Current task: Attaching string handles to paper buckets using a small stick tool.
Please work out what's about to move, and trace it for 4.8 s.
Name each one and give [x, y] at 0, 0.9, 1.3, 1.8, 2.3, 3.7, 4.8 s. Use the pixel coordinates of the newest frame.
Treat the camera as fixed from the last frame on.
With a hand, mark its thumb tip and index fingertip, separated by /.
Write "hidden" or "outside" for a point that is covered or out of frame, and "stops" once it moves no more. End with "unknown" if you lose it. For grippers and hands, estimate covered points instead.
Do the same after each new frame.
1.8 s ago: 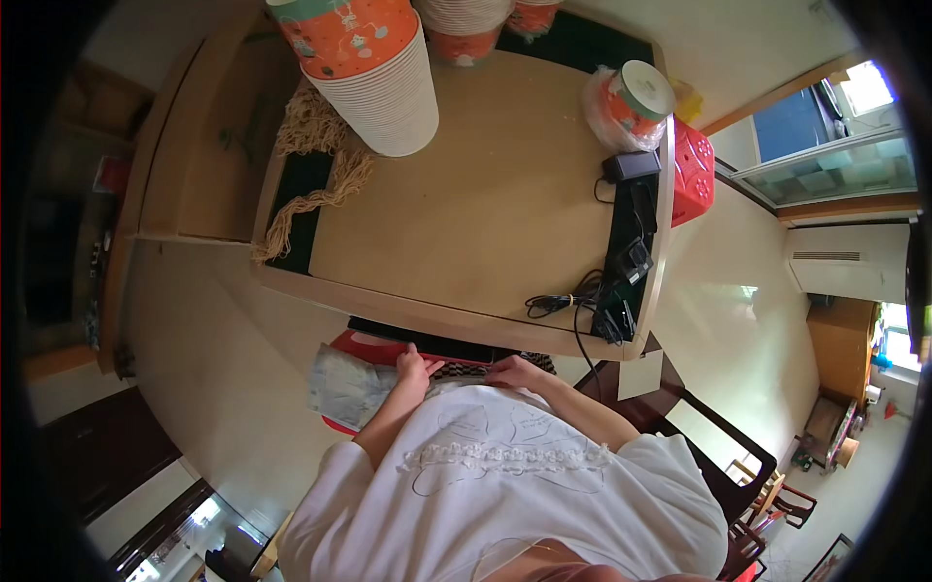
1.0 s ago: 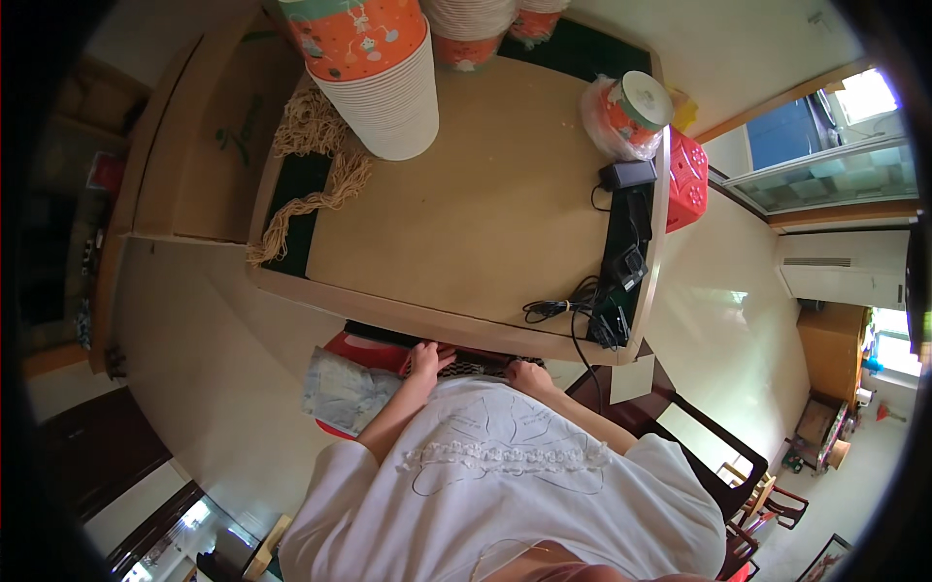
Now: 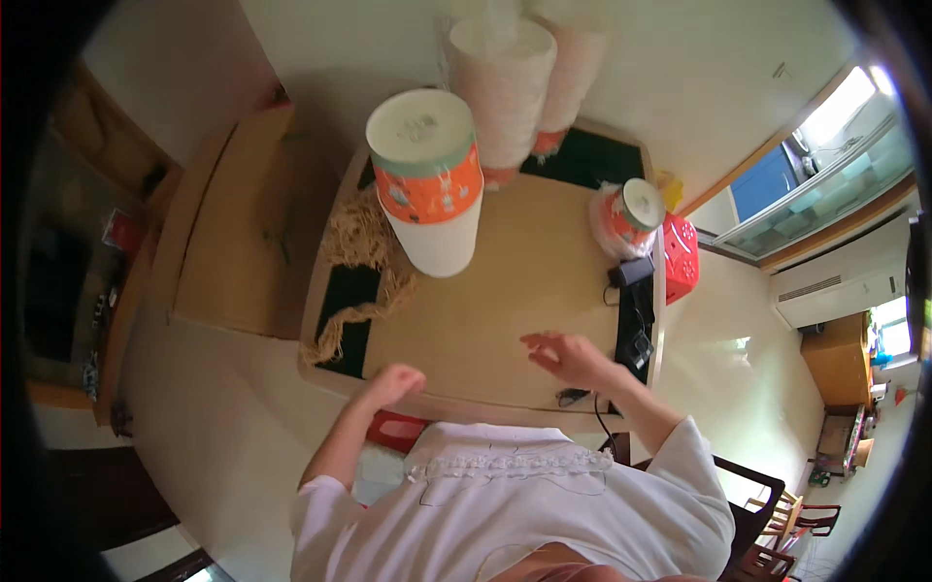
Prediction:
orange and teal paper bucket: [425, 154] [425, 153] [418, 131] [497, 189] [502, 335] [500, 324] [500, 324]
left hand: [419, 378]/[422, 382] [407, 185]/[368, 129] [402, 165]/[355, 110] [457, 213]/[385, 115] [455, 312]/[469, 332] [374, 316]/[372, 314] [388, 274]/[385, 271]
right hand: [533, 358]/[525, 342] [464, 196]/[482, 137] [467, 179]/[483, 104] [563, 305]/[596, 183] [537, 325]/[533, 332] [554, 436]/[556, 428] [421, 284]/[417, 275]

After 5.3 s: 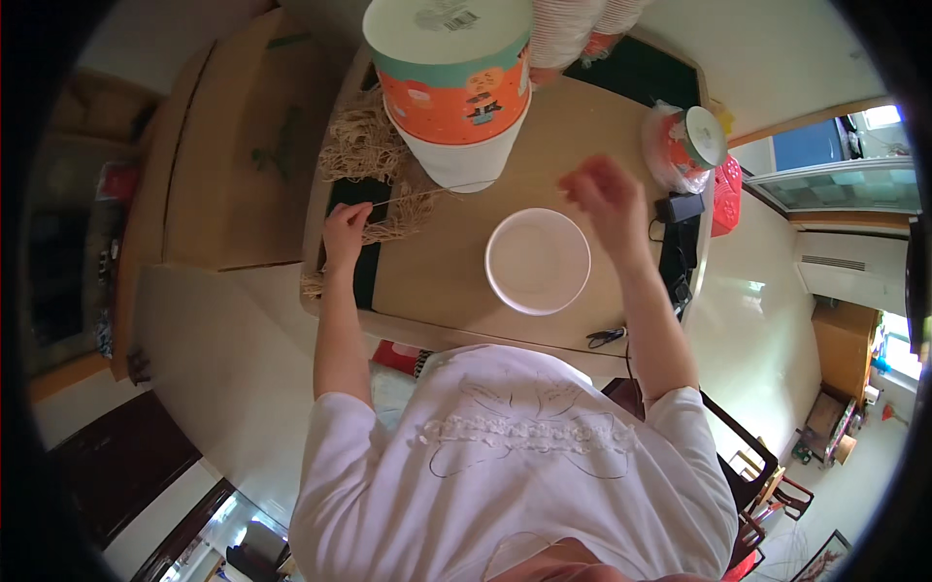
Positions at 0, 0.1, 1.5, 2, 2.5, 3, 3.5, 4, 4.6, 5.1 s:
orange and teal paper bucket: [537, 260] [537, 260] [537, 260] [537, 260] [537, 260] [537, 260] [537, 260] [537, 260] [502, 258] [507, 257]
tan string handle: [454, 186] [482, 188] [571, 222] [572, 223] [573, 227] [558, 240] [550, 241] [564, 245] stops
left hand: [369, 211]/[367, 205] [367, 214]/[365, 208] [558, 248]/[567, 230] [574, 246]/[572, 239] [544, 313]/[533, 301] [564, 291]/[565, 270] [554, 286]/[555, 282] [547, 280]/[548, 282] [539, 288]/[537, 259] [523, 283]/[525, 260]
right hand: [574, 177]/[575, 178] [605, 175]/[605, 178] [605, 225]/[599, 215] [595, 235]/[587, 227] [599, 246]/[595, 232] [581, 273]/[577, 268] [573, 285]/[577, 253] [561, 285]/[562, 280] [559, 274]/[561, 272] [541, 274]/[545, 269]

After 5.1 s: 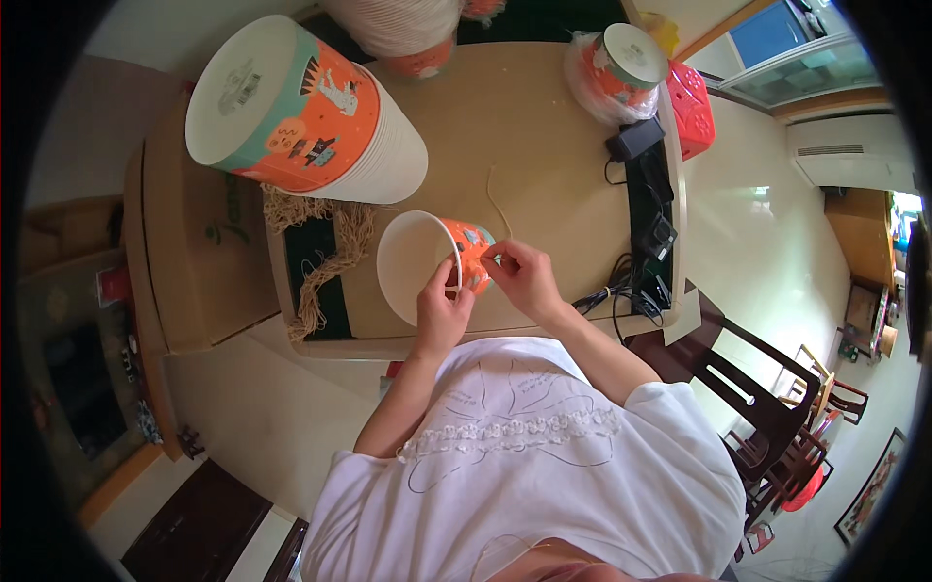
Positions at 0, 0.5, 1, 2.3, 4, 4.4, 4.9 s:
tan string handle: [505, 223] [505, 222] [506, 229] [512, 252] [497, 240] stops
left hand: [471, 281]/[467, 257] [467, 288]/[462, 255] [472, 283]/[476, 269] [454, 279]/[459, 281] [479, 255]/[483, 246] [488, 263]/[491, 251] [493, 267]/[497, 255]
right hand: [487, 265]/[490, 258] [478, 266]/[481, 261] [485, 275]/[486, 268] [508, 294]/[509, 275] [497, 269]/[497, 262] [494, 262]/[494, 256] [498, 269]/[496, 261]

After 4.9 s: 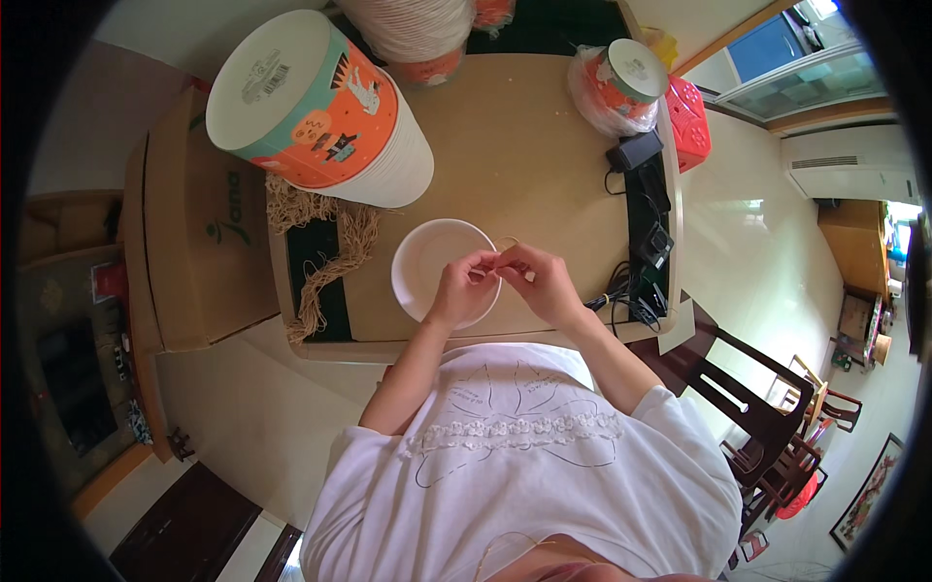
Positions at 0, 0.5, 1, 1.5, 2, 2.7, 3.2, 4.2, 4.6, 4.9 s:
right hand: [503, 272]/[502, 264] [514, 271]/[514, 257] [513, 268]/[513, 263] [509, 272]/[508, 263] [510, 274]/[510, 270] [522, 265]/[518, 255] [520, 272]/[515, 261] [526, 261]/[521, 248] [528, 268]/[523, 259] [529, 278]/[521, 272]

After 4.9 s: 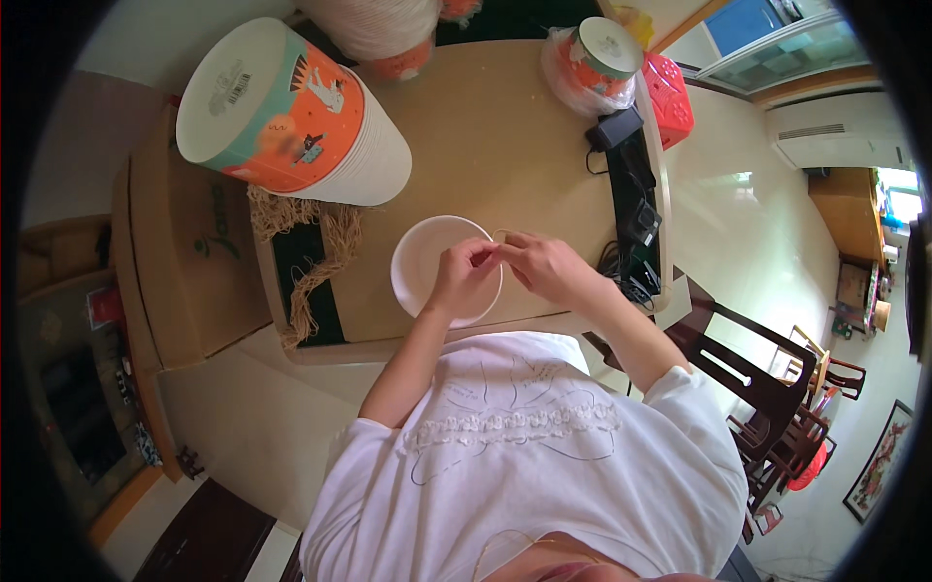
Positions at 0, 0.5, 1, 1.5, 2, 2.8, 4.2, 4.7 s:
right hand: [514, 265]/[505, 259] [510, 249]/[503, 239] [508, 247]/[507, 244] [514, 241]/[513, 242] [507, 271]/[510, 265] [513, 260]/[510, 253] [500, 258]/[504, 255] [499, 254]/[500, 250]

